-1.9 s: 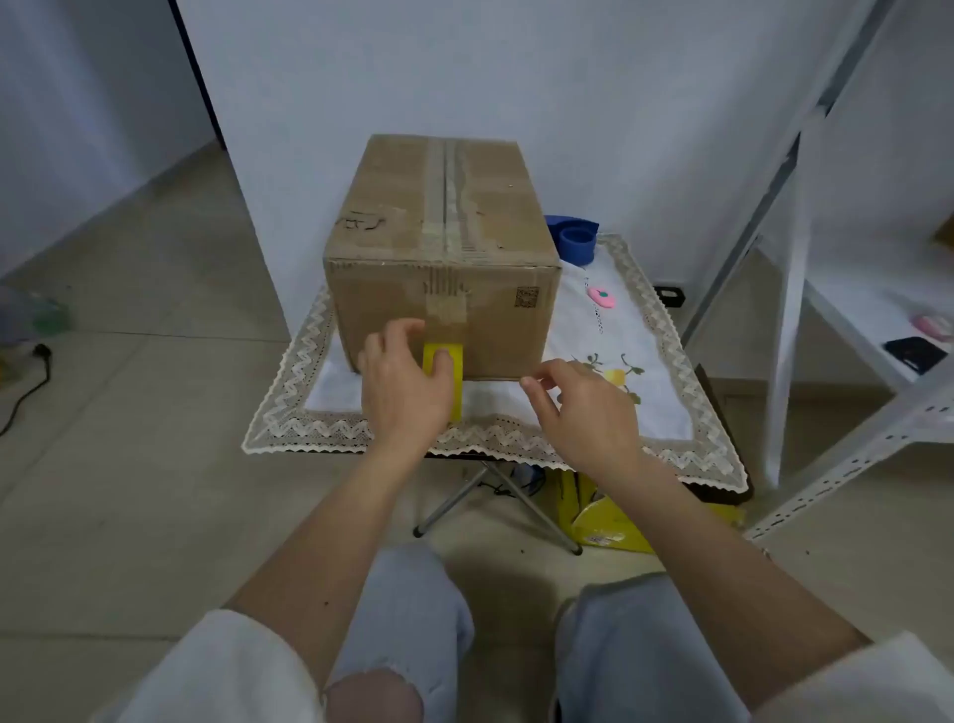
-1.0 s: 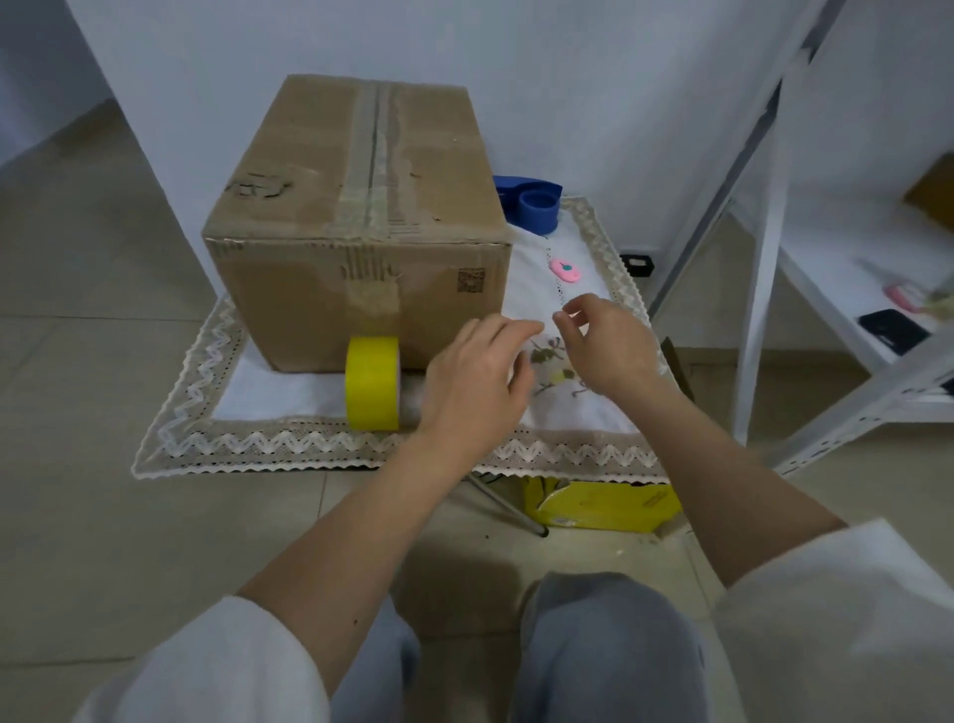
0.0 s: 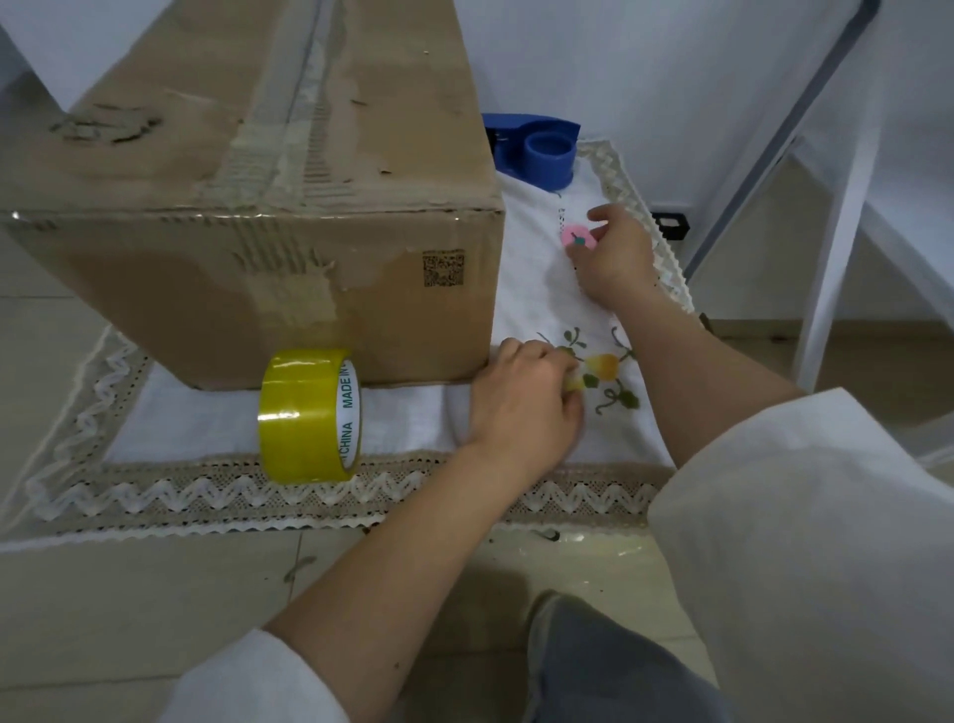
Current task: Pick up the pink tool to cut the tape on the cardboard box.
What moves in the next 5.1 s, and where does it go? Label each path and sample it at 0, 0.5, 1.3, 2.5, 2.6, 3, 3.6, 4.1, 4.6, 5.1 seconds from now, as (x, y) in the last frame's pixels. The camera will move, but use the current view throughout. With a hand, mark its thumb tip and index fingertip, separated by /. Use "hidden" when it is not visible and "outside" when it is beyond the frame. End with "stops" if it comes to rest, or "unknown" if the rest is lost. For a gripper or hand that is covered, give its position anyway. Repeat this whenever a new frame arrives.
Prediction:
pink oval mini cutter: (578, 239) (571, 266) (383, 347) (278, 364) (276, 365) (277, 359) (244, 379) (225, 374) (219, 369) (228, 366)
yellow tape roll: (310, 416) (310, 416) (310, 416) (315, 411) (317, 410) (317, 411) (330, 411) (325, 414) (322, 414) (314, 418)
left hand: (576, 379)/(575, 348) (560, 382)/(571, 359) (237, 320)/(223, 316) (293, 322)/(280, 355) (285, 321)/(283, 349) (277, 342)/(282, 344) (282, 351)/(289, 340) (279, 355)/(254, 358) (272, 364)/(252, 357) (272, 368)/(246, 369)
right hand: (573, 239)/(588, 218) (568, 250)/(573, 245) (423, 324)/(430, 282) (324, 334)/(329, 303) (324, 334)/(330, 306) (322, 332)/(333, 307) (289, 349)/(292, 325) (276, 351)/(302, 326) (262, 340)/(289, 314) (269, 330)/(299, 310)

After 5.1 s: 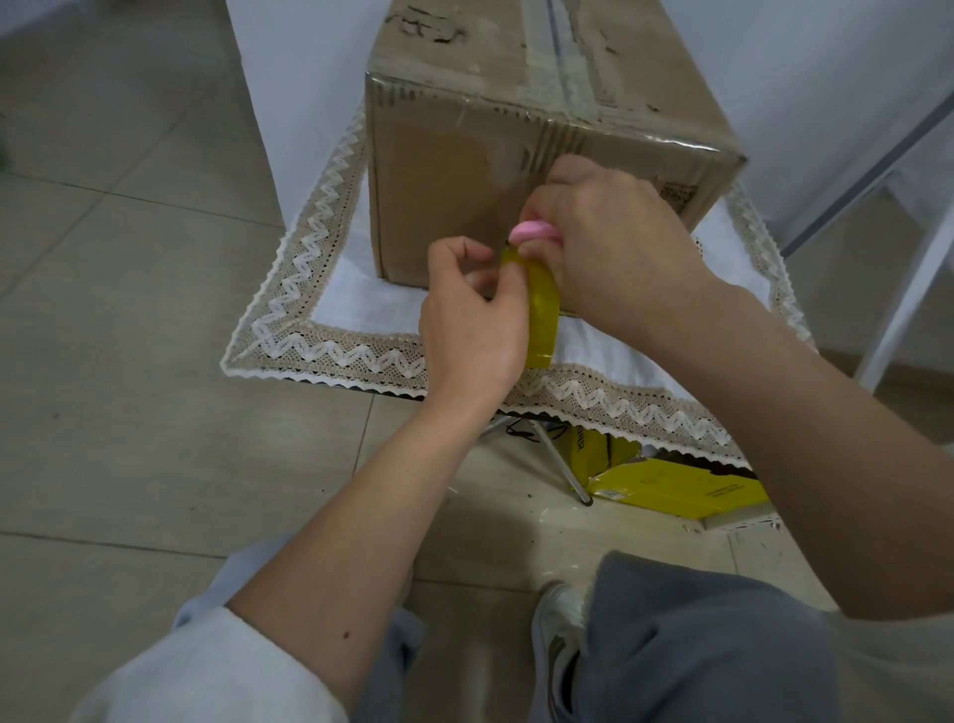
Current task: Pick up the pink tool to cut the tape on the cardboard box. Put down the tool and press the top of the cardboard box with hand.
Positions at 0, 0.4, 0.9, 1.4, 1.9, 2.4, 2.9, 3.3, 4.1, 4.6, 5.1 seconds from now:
pink oval mini cutter: (537, 233) (543, 237) (567, 238) (571, 236) (560, 244) (601, 250) (604, 260) (591, 258) (655, 273) (762, 289) (806, 331)
yellow tape roll: (531, 307) (531, 311) (530, 312) (530, 311) (532, 313) (535, 316) (540, 319) (543, 316) (558, 322) (722, 327) (736, 334)
left hand: (511, 257)/(493, 253) (511, 263)/(493, 253) (507, 270)/(493, 256) (508, 271)/(511, 248) (514, 264)/(530, 217) (523, 255)/(540, 246) (548, 270)/(532, 254) (556, 270)/(554, 228) (592, 276)/(541, 241) (711, 321)/(730, 271) (747, 362)/(795, 338)
right hand: (517, 224)/(530, 215) (523, 227)/(535, 218) (544, 231)/(550, 224) (549, 237)/(550, 226) (545, 232)/(553, 225) (581, 250)/(583, 239) (581, 257)/(585, 248) (577, 255)/(586, 254) (631, 267)/(626, 252) (731, 277)/(731, 272) (774, 314)/(771, 313)

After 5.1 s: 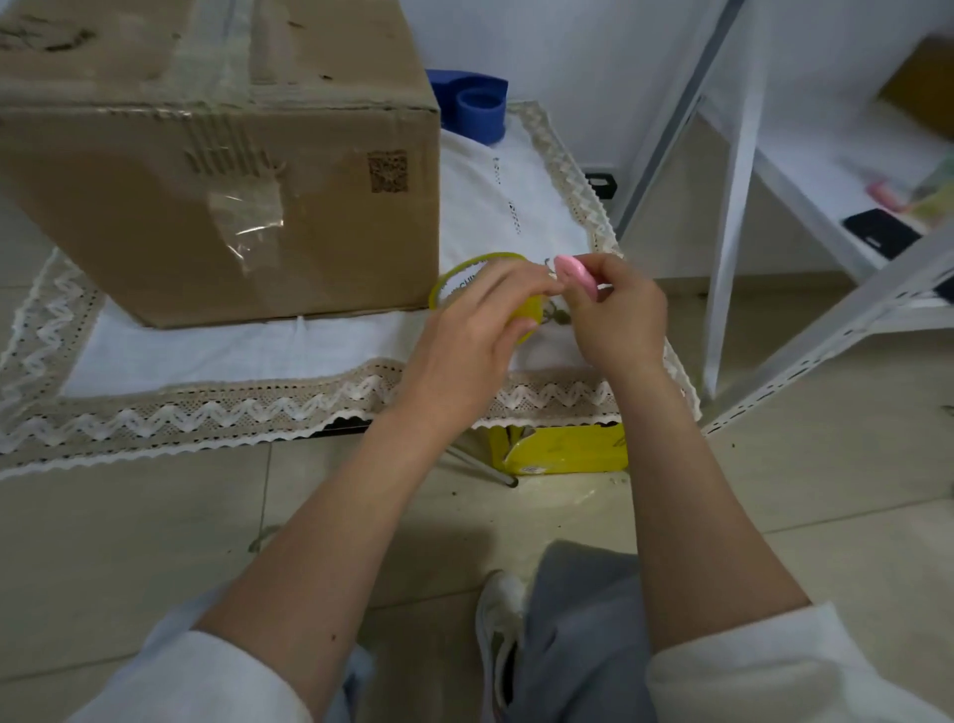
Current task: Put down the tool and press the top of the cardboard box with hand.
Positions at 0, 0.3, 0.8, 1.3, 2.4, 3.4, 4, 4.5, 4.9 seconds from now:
pink oval mini cutter: (577, 276) (567, 282) (558, 300) hidden (530, 319) stops
yellow tape roll: (484, 298) (488, 299) (490, 314) (457, 313) stops
left hand: (524, 322)/(553, 288) (524, 349)/(556, 309) (502, 311)/(482, 291) (378, 316)/(383, 316) (150, 122)/(120, 74) (199, 171)/(122, 89) (196, 267)/(265, 272) (253, 248)/(274, 267) (249, 241)/(268, 259)
right hand: (561, 264)/(563, 264) (557, 280)/(565, 271) (544, 299)/(558, 291) (452, 226)/(455, 222) (199, 128)/(259, 70) (215, 177)/(273, 89) (285, 194)/(318, 186) (265, 251)/(270, 274) (262, 254)/(269, 257)

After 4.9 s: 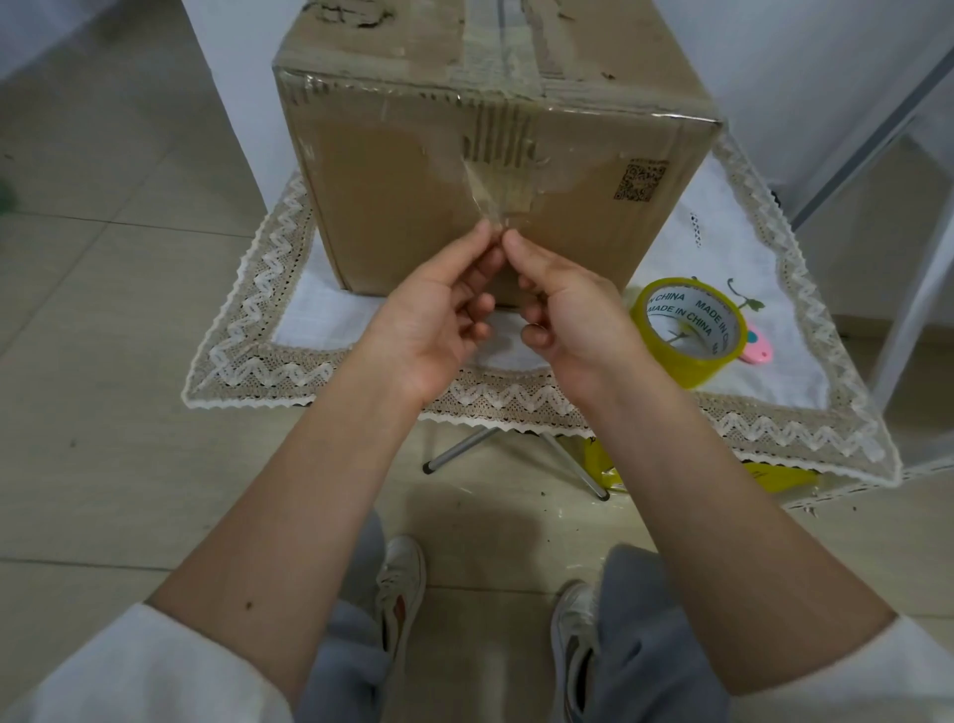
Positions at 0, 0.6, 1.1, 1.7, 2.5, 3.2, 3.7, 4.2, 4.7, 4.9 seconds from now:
left hand: (498, 228)/(514, 247) (505, 247)/(502, 248) (501, 244)/(498, 242) (489, 214)/(483, 250) (487, 168)/(428, 80) (499, 218)/(419, 94) (500, 194)/(416, 91) (510, 257)/(411, 92) (524, 235)/(478, 59) (575, 240)/(601, 169)
right hand: (500, 241)/(494, 243) (513, 242)/(512, 242) (512, 247)/(508, 245) (500, 227)/(504, 243) (484, 178)/(593, 88) (465, 239)/(594, 96) (517, 188)/(596, 97) (490, 235)/(589, 101) (550, 209)/(640, 97) (678, 194)/(724, 158)

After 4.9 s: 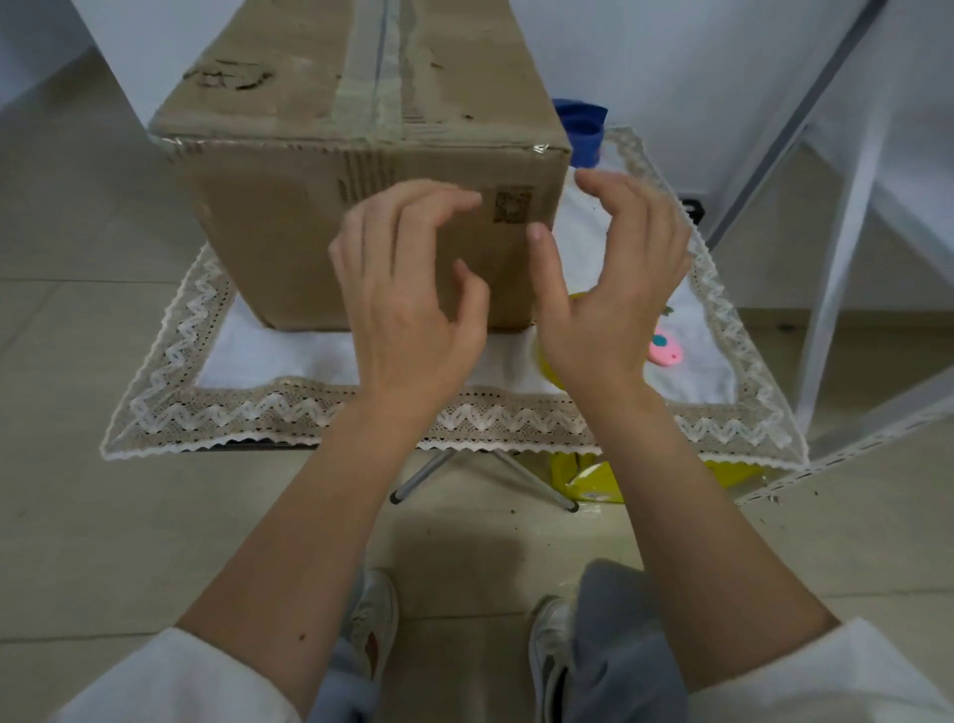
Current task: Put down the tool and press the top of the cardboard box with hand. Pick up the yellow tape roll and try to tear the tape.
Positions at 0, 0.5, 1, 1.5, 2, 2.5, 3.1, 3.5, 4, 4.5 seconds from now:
yellow tape roll: (581, 346) (581, 346) (599, 321) (632, 278) (617, 276) (610, 274) (591, 275) (596, 272) (593, 275) (608, 281)
left hand: (455, 269)/(463, 204) (585, 326)/(608, 316) (655, 332)/(633, 339) (643, 312)/(641, 283) (622, 305)/(610, 283) (627, 315)/(611, 296) (621, 294)/(609, 276) (629, 302)/(620, 284) (630, 304)/(624, 282) (632, 302)/(629, 282)
right hand: (543, 219)/(582, 184) (652, 262)/(645, 274) (711, 270)/(701, 275) (704, 247)/(634, 267) (644, 279)/(612, 260) (654, 293)/(609, 283) (629, 276)/(637, 253) (637, 268)/(640, 255) (644, 265)/(632, 266) (633, 271)/(640, 238)

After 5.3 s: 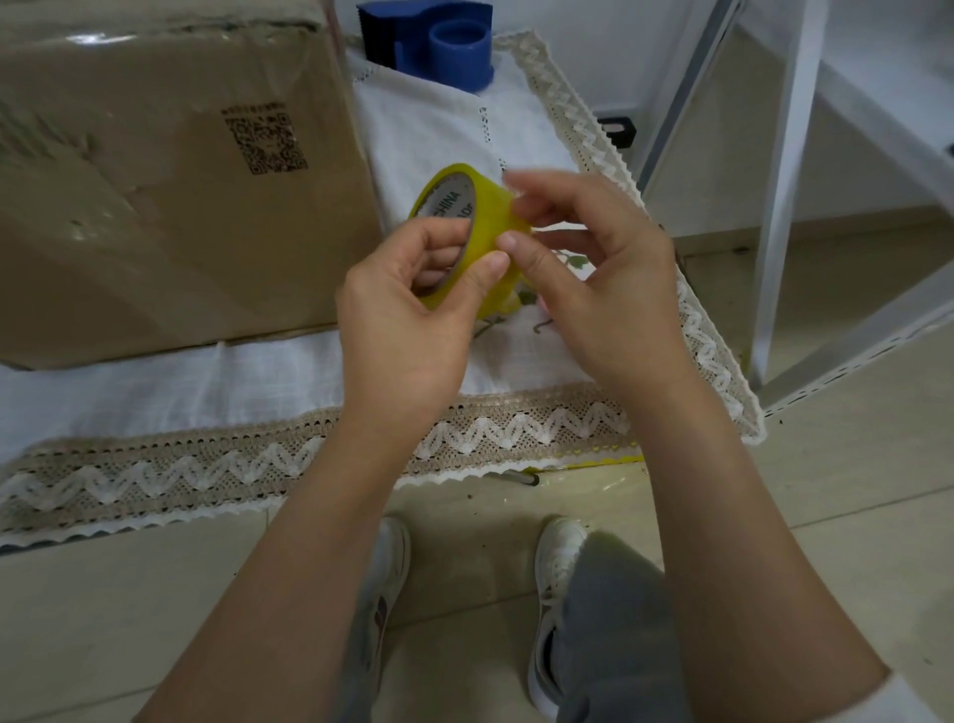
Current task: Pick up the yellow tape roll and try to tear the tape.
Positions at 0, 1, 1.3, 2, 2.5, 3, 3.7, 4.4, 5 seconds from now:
yellow tape roll: (468, 241) (468, 235) (478, 230) (488, 205) (488, 206) (492, 205) (459, 205) (462, 211) (476, 245)
left hand: (503, 251)/(493, 226) (504, 248)/(490, 222) (495, 244)/(483, 219) (515, 263)/(493, 229) (518, 262)/(493, 230) (521, 261)/(497, 227) (499, 249)/(479, 217) (496, 252)/(477, 221) (516, 244)/(498, 219)
right hand: (507, 236)/(515, 178) (519, 219)/(513, 221) (546, 185)/(542, 159) (522, 231)/(477, 207) (521, 263)/(476, 207) (530, 257)/(481, 209) (523, 208)/(522, 200) (515, 205)/(516, 195) (531, 218)/(524, 225)

